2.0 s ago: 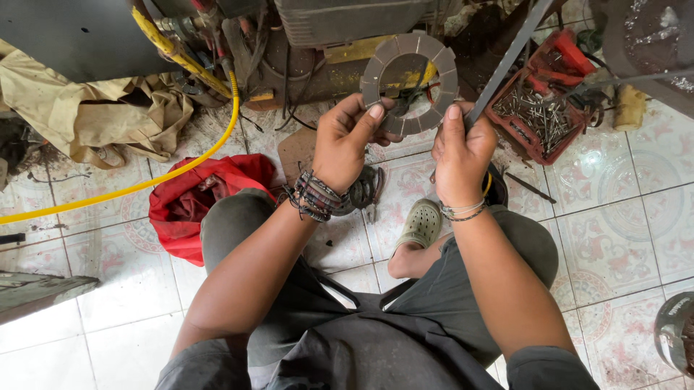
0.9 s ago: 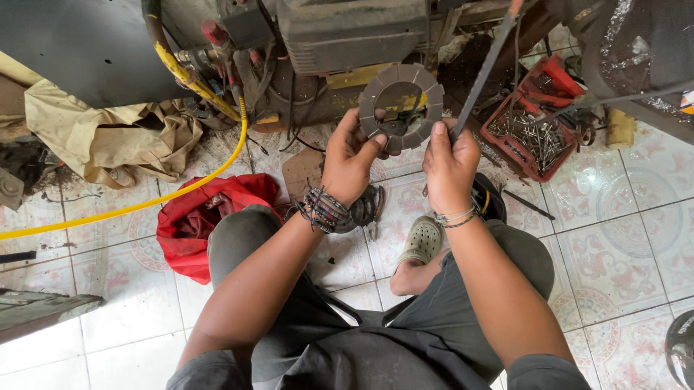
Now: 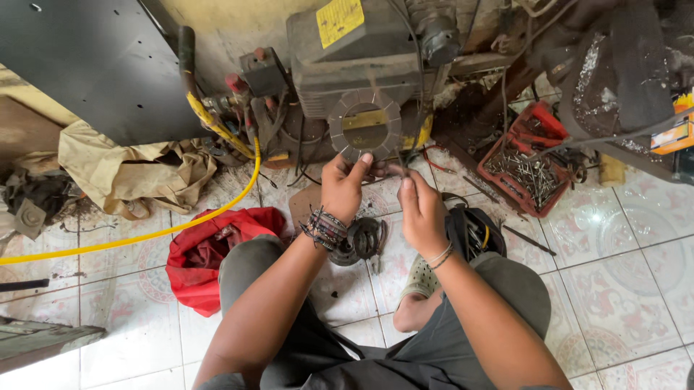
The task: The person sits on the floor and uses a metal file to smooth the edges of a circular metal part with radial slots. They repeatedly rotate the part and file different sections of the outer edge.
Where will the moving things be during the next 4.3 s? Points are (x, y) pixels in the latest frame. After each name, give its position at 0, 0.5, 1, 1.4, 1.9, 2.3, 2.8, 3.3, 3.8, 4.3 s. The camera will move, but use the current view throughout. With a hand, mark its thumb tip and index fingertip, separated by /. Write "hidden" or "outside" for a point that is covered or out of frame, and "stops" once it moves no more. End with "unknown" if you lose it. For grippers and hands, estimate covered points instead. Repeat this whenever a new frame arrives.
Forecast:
slotted metal ring disc: (365, 126) (347, 114) (348, 114) (350, 116) (348, 118) (341, 110) (338, 111) (342, 111) stops
thin metal file blade with orange tip: (395, 154) (375, 164) (377, 165) (375, 164) (381, 153) (372, 163) stops
left hand: (368, 156)/(375, 159) (354, 145)/(360, 149) (354, 146)/(360, 150) (356, 148)/(361, 152) (357, 149)/(365, 150) (349, 140)/(354, 143) (345, 138)/(338, 150) (348, 139)/(354, 141) (348, 139)/(338, 154) (350, 141)/(356, 147)
right hand: (410, 180)/(389, 170) (394, 188)/(378, 188) (397, 187)/(380, 189) (392, 187)/(383, 178) (397, 197)/(388, 160) (395, 207)/(373, 172) stops

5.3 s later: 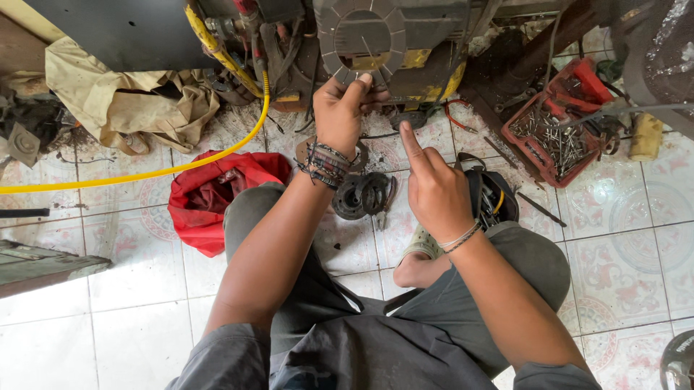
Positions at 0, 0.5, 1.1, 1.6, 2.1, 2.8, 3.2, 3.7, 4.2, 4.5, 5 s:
slotted metal ring disc: (362, 41) (360, 40) (379, 45) (376, 44) (378, 46) (383, 47) (425, 71) (414, 125) (403, 156) (407, 121) (417, 131)
thin metal file blade with orange tip: (399, 114) (400, 116) (427, 114) (405, 113) (404, 111) (406, 109) (483, 112) (459, 108) (435, 122) (466, 104) (467, 103)
left hand: (369, 79)/(375, 83) (366, 75)/(356, 92) (381, 80)/(371, 97) (374, 78)/(365, 93) (376, 79)/(364, 96) (380, 81)/(384, 86) (409, 103)/(417, 104) (396, 100)/(404, 95) (419, 131)/(422, 119) (393, 95)/(403, 97) (395, 109)/(405, 112)
right hand: (421, 166)/(401, 123) (422, 168)/(406, 128) (434, 154)/(434, 113) (423, 165)/(410, 121) (419, 164)/(407, 120) (421, 163)/(408, 118) (464, 114)/(456, 96) (447, 125)/(434, 129) (431, 136)/(427, 149) (456, 123)/(446, 132) (461, 119)/(449, 134)

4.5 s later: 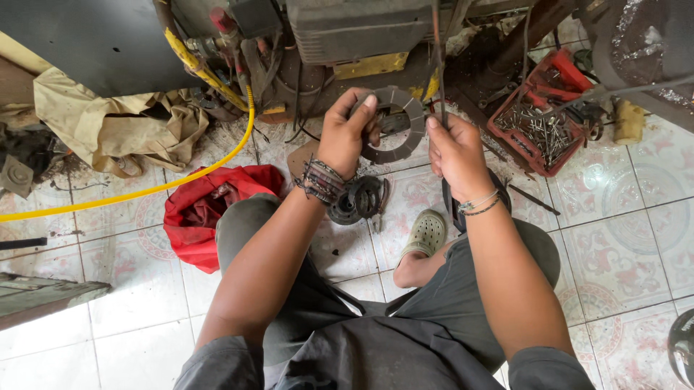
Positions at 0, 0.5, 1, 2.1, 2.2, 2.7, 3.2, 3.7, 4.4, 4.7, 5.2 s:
slotted metal ring disc: (387, 124) (399, 132) (398, 145) (384, 122) (383, 121) (376, 114) (370, 108) stops
thin metal file blade with orange tip: (442, 103) (444, 101) (437, 103) (386, 121) (384, 122) (381, 128) (378, 134) stops
left hand: (371, 99)/(381, 101) (375, 112)/(385, 115) (386, 123)/(390, 140) (358, 97)/(371, 92) (355, 97)/(369, 91) (345, 93)/(357, 90) (337, 87)/(350, 85) stops
right hand: (434, 122)/(426, 131) (439, 118)/(430, 132) (433, 117)/(431, 136) (397, 159)/(380, 115) (396, 159)/(380, 115) (394, 167)/(375, 123) (394, 173)/(373, 129) stops

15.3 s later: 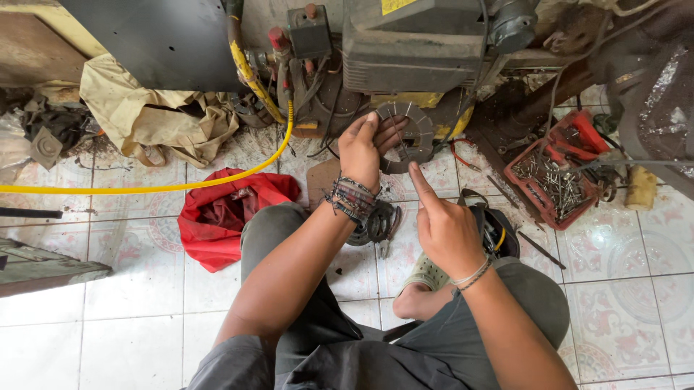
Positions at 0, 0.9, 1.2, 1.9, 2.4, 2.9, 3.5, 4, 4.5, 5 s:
thin metal file blade with orange tip: (414, 169) (418, 168) (416, 166) (424, 162) (444, 161) (436, 161) (407, 173) (415, 165) stops
right hand: (427, 209)/(409, 165) (430, 206)/(411, 162) (430, 205)/(411, 161) (441, 201)/(425, 160) (448, 194)/(448, 153) (445, 191)/(439, 153) (421, 205)/(404, 170) (425, 199)/(414, 161) stops

